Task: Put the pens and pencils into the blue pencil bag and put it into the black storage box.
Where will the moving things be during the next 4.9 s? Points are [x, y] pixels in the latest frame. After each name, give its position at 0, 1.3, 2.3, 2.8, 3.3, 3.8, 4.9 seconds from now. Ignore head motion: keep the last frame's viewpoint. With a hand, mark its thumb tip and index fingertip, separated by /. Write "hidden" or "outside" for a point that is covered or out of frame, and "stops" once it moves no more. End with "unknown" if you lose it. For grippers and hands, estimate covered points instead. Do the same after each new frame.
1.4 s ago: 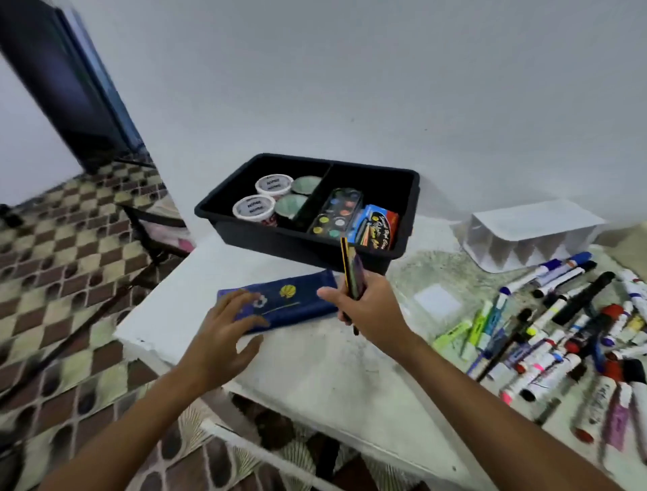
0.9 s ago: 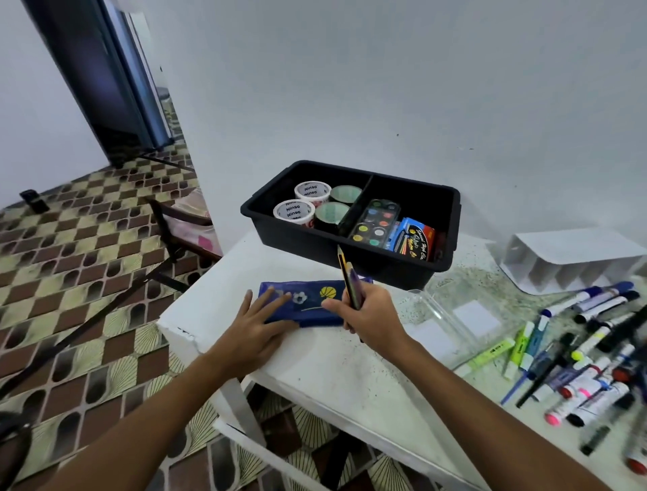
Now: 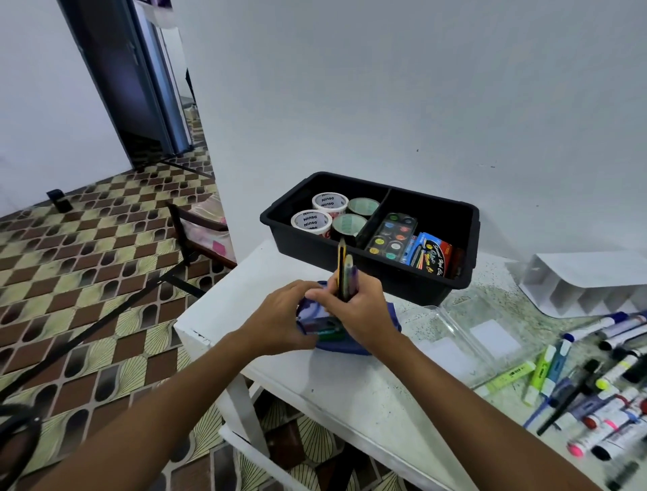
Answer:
blue pencil bag: [346, 324] [322, 316] [329, 313] [320, 317] stops
bunch of pens and pencils: [346, 276] [329, 306] hidden hidden hidden hidden hidden
left hand: [325, 336]/[325, 292] [310, 335]/[317, 291] [290, 313]/[296, 306] [305, 345]/[301, 321] [483, 375]/[473, 370] outside outside
right hand: [309, 289]/[329, 294] [337, 305]/[335, 303] [381, 313]/[380, 313] [385, 340]/[374, 326] [512, 364]/[498, 352] outside outside

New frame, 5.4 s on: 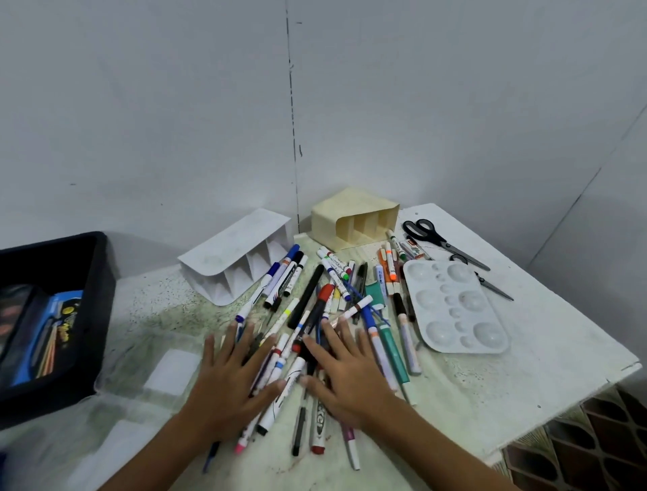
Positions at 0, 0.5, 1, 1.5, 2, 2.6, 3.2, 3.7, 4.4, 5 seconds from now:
left hand: [283, 377]/[275, 329] [238, 399]/[231, 347] [174, 445]/[176, 393] outside outside outside outside outside outside outside
right hand: [300, 369]/[305, 324] [273, 366]/[273, 332] [205, 413]/[212, 386] outside outside outside outside outside outside outside

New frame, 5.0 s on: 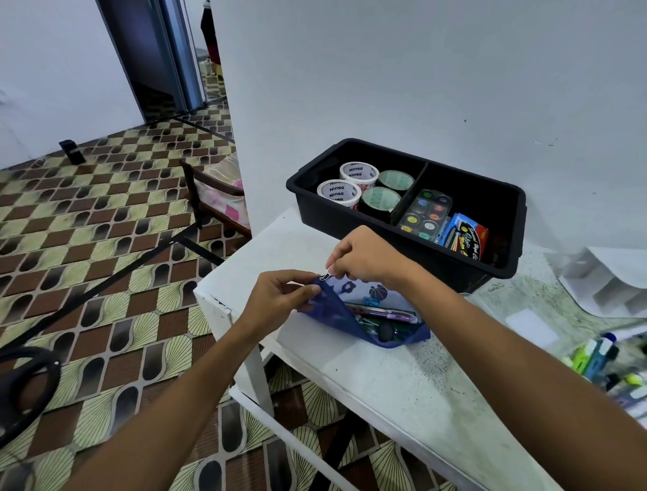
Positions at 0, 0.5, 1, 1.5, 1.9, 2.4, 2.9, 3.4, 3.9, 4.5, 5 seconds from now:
blue pencil bag: [364, 312] [357, 299] [335, 288] [347, 291] [356, 312] [351, 321] [436, 256] [464, 217] [455, 241] [465, 234] [466, 234]
left hand: [313, 287]/[320, 278] [295, 276]/[302, 269] [268, 272]/[274, 267] [291, 284]/[287, 280] [330, 361]/[335, 347] [353, 309]/[351, 259] [448, 249]/[448, 196] [479, 217]/[476, 175] [477, 249]/[474, 204] [476, 256]/[474, 228] [473, 260]/[475, 231]
right hand: [336, 269]/[330, 275] [366, 270]/[360, 278] [411, 279]/[407, 288] [395, 280]/[427, 271] [363, 306]/[421, 268] [368, 305]/[398, 239] [466, 244]/[500, 184] [501, 197]/[505, 167] [512, 228]/[516, 206] [489, 245]/[484, 230] [504, 249]/[514, 230]

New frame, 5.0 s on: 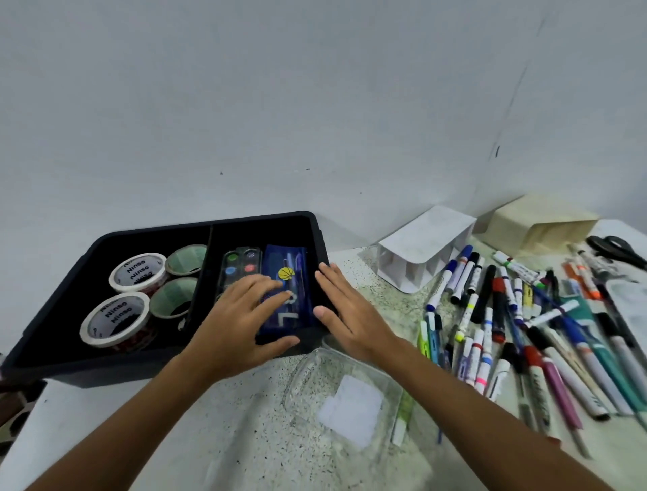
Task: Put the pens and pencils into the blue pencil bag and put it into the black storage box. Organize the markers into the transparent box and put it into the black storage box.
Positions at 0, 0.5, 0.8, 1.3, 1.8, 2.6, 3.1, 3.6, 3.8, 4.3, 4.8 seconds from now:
transparent plastic box: [346, 397] [360, 369] [378, 372] [373, 387] [331, 422] [311, 415] stops
left hand: [296, 333]/[286, 293] [354, 421]/[348, 366] [389, 406]/[358, 360] [404, 424]/[371, 372] [360, 465]/[344, 432] [470, 402]/[447, 345] [459, 397]/[438, 339] [469, 399]/[456, 352] [494, 394]/[472, 352] [542, 411]/[502, 354] [500, 400]/[475, 339]
right hand: [316, 304]/[319, 268] [391, 393]/[382, 363] [423, 411]/[406, 370] [443, 396]/[419, 369] [436, 381]/[417, 369] [511, 384]/[477, 335] [516, 349]/[495, 331] [582, 348]/[561, 334] [554, 378]/[537, 341] [539, 378]/[503, 333] [503, 389]/[482, 339]

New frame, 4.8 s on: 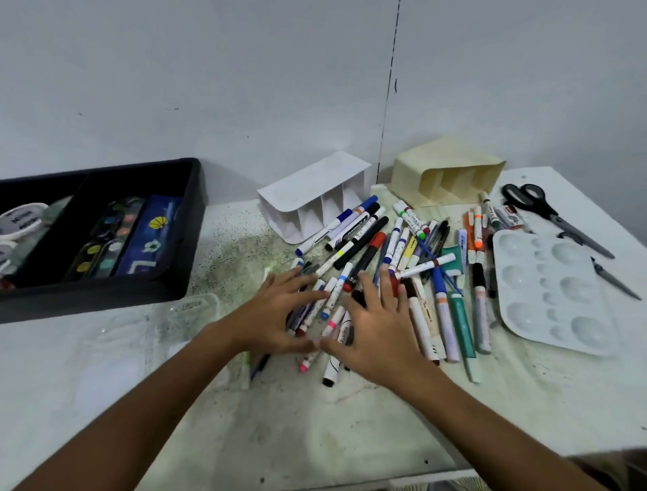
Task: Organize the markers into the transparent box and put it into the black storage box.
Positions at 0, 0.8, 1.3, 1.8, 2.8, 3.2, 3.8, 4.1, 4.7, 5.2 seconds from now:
small white marker with pink ends: [321, 339] [340, 310] [358, 308] [316, 296] [280, 295] [270, 297] [237, 300] [229, 304] [124, 361] [113, 376]
small white marker with blue ends: [337, 291] [337, 291] [330, 281] [307, 291] [281, 297] [269, 298] [238, 300] [231, 304] [135, 356] [130, 367]
small white marker with red ends: [316, 307] [316, 307] [316, 307] [310, 305] [295, 301] [283, 295] [252, 298] [244, 301] [144, 354] [135, 366]
small white marker with yellow ends: [334, 259] [334, 259] [334, 259] [334, 259] [334, 259] [334, 259] [334, 259] [324, 254] [204, 346] [200, 347]
left hand: [322, 343]/[330, 287] [340, 312]/[358, 257] [345, 284]/[347, 250] [319, 268]/[332, 274] [295, 279]/[308, 282] [287, 290]/[294, 279] [256, 291]/[262, 279] [247, 294]/[254, 282] [148, 345]/[161, 332] [141, 353]/[157, 345]
right hand: [317, 333]/[338, 288] [363, 304]/[369, 293] [377, 292]/[374, 273] [329, 268]/[333, 257] [302, 266]/[311, 256] [319, 261]/[353, 242] [316, 270]/[361, 231] [336, 239]/[349, 224] [205, 324]/[203, 308] [203, 324]/[204, 309]

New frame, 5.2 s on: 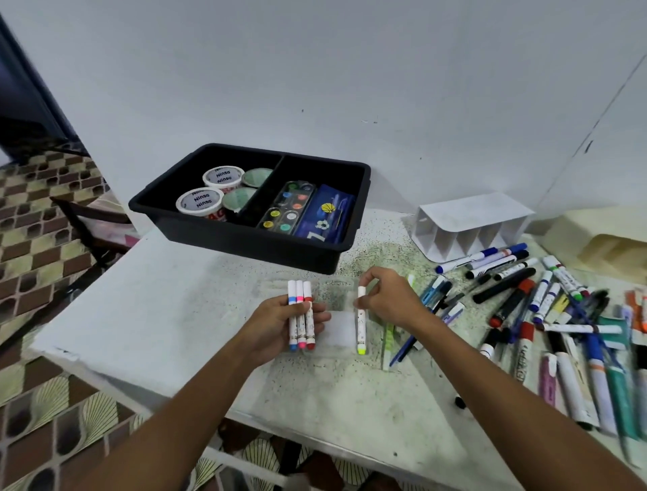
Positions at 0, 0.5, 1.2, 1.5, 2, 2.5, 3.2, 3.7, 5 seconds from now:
small white marker with pink ends: [300, 315] [299, 313] [301, 318] [300, 317] [300, 318] [300, 319] [300, 318] [303, 322] [342, 328]
small white marker with red ends: [308, 315] [306, 313] [310, 318] [336, 306] [352, 326] [351, 329] stops
right hand: [354, 303]/[361, 290] [355, 340]/[355, 291] [314, 290]/[315, 292] [337, 275]/[337, 272] [345, 291]/[347, 295] [344, 293]/[348, 298] [343, 338]/[342, 295] [301, 282]/[302, 285] [333, 336]/[339, 298]

